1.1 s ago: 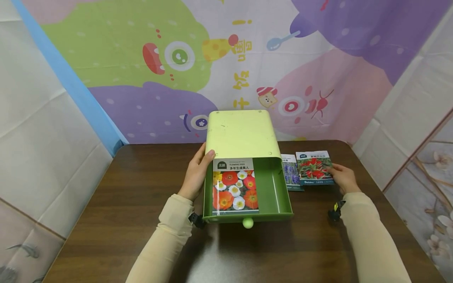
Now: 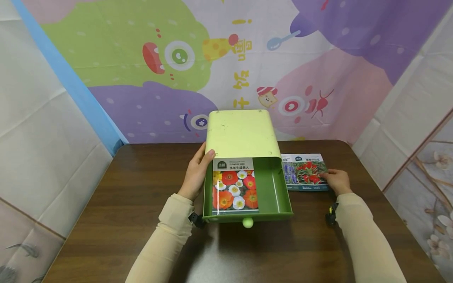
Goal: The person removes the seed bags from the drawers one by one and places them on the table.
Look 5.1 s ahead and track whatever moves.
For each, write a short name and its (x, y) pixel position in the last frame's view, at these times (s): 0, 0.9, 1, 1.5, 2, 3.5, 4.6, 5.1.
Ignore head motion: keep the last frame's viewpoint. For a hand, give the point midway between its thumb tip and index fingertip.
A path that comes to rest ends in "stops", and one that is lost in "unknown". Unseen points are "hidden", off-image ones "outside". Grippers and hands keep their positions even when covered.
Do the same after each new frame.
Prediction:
right hand: (318, 171) (320, 171) (320, 171) (321, 168) (316, 152) (245, 180) (240, 186) (237, 183)

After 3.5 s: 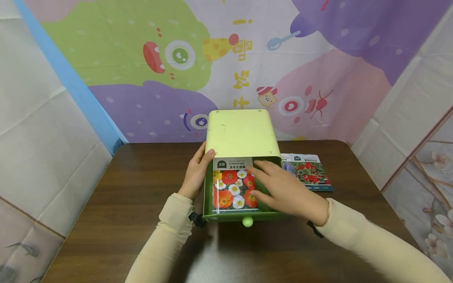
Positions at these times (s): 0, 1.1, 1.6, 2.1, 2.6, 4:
right hand: (245, 179) (240, 186) (237, 182) (239, 175) (245, 165) (242, 175)

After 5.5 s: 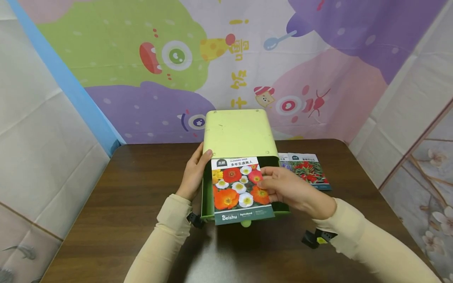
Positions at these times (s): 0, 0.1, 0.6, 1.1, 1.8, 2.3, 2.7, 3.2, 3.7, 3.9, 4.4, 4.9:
colorful poppy seed packet: (240, 189) (241, 190) (243, 198) (258, 170) hidden (312, 144) (320, 153) (323, 160) (325, 167) stops
right hand: (250, 178) (250, 179) (252, 184) (268, 162) (306, 140) (320, 144) (326, 152) (329, 161) (334, 166) (335, 167) (335, 167) (336, 171)

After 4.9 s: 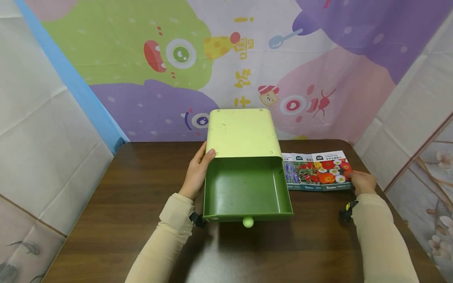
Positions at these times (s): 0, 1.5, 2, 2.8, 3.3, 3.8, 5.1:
right hand: (341, 172) (344, 174) (330, 159) (292, 155) (269, 179) (247, 211) (237, 226)

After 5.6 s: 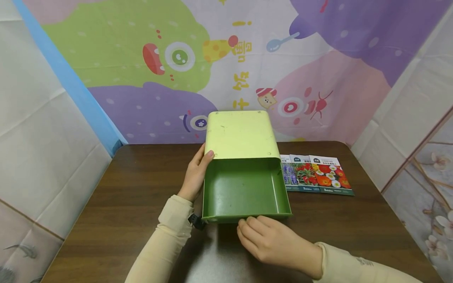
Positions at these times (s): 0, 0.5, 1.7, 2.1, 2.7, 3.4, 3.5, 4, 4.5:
green drawer with round knob: (246, 191) (246, 187) (244, 174) (244, 169) stops
right hand: (238, 227) (240, 216) (239, 182) (238, 174) (237, 170) (239, 174) (239, 177) (244, 185) (242, 188)

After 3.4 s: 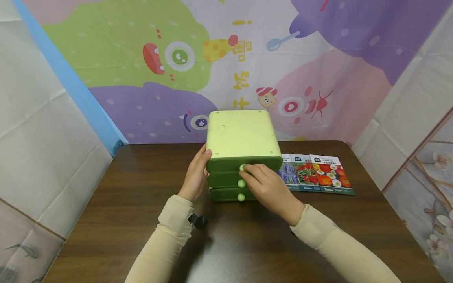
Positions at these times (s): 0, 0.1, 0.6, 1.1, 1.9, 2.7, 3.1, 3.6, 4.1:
right hand: (240, 174) (240, 177) (244, 185) (242, 188) (238, 185) (237, 183) (237, 183) (238, 185) (239, 192)

